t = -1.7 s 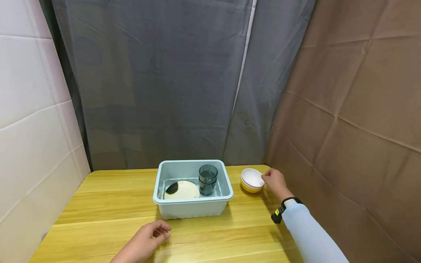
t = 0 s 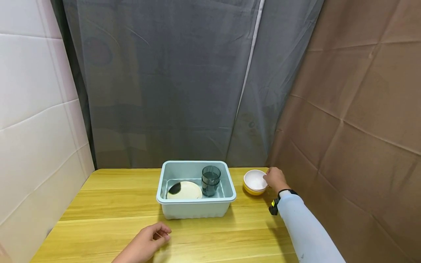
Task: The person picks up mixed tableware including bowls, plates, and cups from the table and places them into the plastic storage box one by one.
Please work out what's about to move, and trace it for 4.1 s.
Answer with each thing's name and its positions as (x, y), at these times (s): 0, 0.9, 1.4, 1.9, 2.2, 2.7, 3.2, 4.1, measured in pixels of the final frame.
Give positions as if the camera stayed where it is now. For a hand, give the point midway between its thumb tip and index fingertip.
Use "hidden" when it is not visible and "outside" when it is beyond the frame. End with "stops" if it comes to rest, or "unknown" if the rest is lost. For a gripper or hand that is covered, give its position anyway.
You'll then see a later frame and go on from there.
white bowl: (256, 180) (257, 179) (258, 175) (260, 178) (260, 182) (253, 191) (237, 200) (207, 217)
left hand: (175, 235) (174, 235) (172, 233) (171, 232) (171, 231) (171, 228) (175, 223) (186, 213)
right hand: (271, 178) (271, 175) (272, 171) (274, 177) (274, 180) (265, 186) (249, 194) (219, 208)

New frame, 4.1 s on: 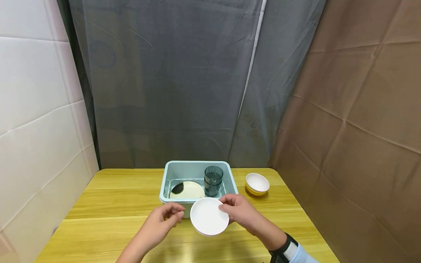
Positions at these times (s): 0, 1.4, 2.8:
white bowl: (209, 216) (196, 220) (190, 180)
left hand: (189, 213) (190, 211) (185, 174)
right hand: (222, 207) (211, 212) (225, 215)

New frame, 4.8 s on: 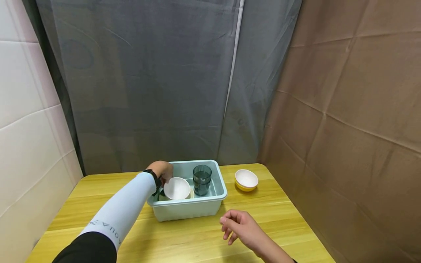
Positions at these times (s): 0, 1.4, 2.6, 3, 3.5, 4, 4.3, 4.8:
left hand: (171, 183) (178, 180) (162, 207) (162, 220) (161, 225) (164, 226) stops
right hand: (225, 222) (225, 217) (229, 212) (229, 213) (233, 207) (257, 178) stops

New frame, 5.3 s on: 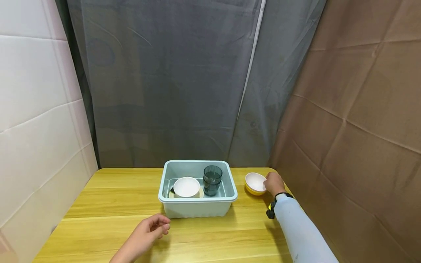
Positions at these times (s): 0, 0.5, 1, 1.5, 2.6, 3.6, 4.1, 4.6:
white bowl: (257, 182) (256, 182) (258, 182) (259, 180) (258, 184) (217, 208) (202, 214) (197, 215)
left hand: (175, 226) (173, 226) (173, 226) (173, 224) (171, 217) (191, 209) stops
right hand: (271, 183) (272, 181) (272, 180) (274, 176) (270, 179) (228, 199) (217, 205) (212, 207)

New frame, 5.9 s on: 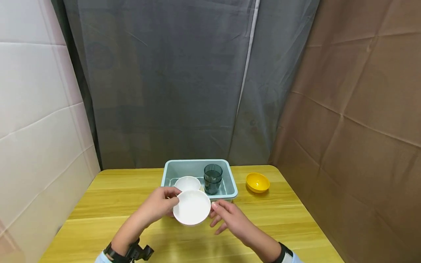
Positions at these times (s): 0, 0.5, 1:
white bowl: (192, 207) (186, 179) (186, 169)
left hand: (186, 199) (180, 174) (183, 166)
right hand: (215, 207) (220, 224) (223, 232)

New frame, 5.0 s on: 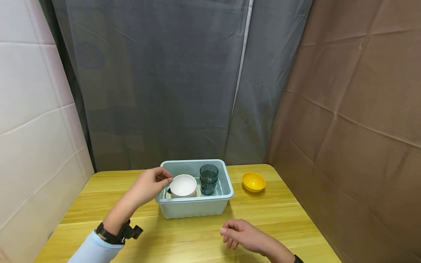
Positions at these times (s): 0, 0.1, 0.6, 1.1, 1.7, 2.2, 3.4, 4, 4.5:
left hand: (177, 181) (176, 188) (175, 221) (175, 228) (176, 232) (176, 235) (174, 233) (173, 230) (172, 231)
right hand: (226, 233) (227, 232) (227, 231) (226, 230) (244, 211) (269, 185) (270, 184) stops

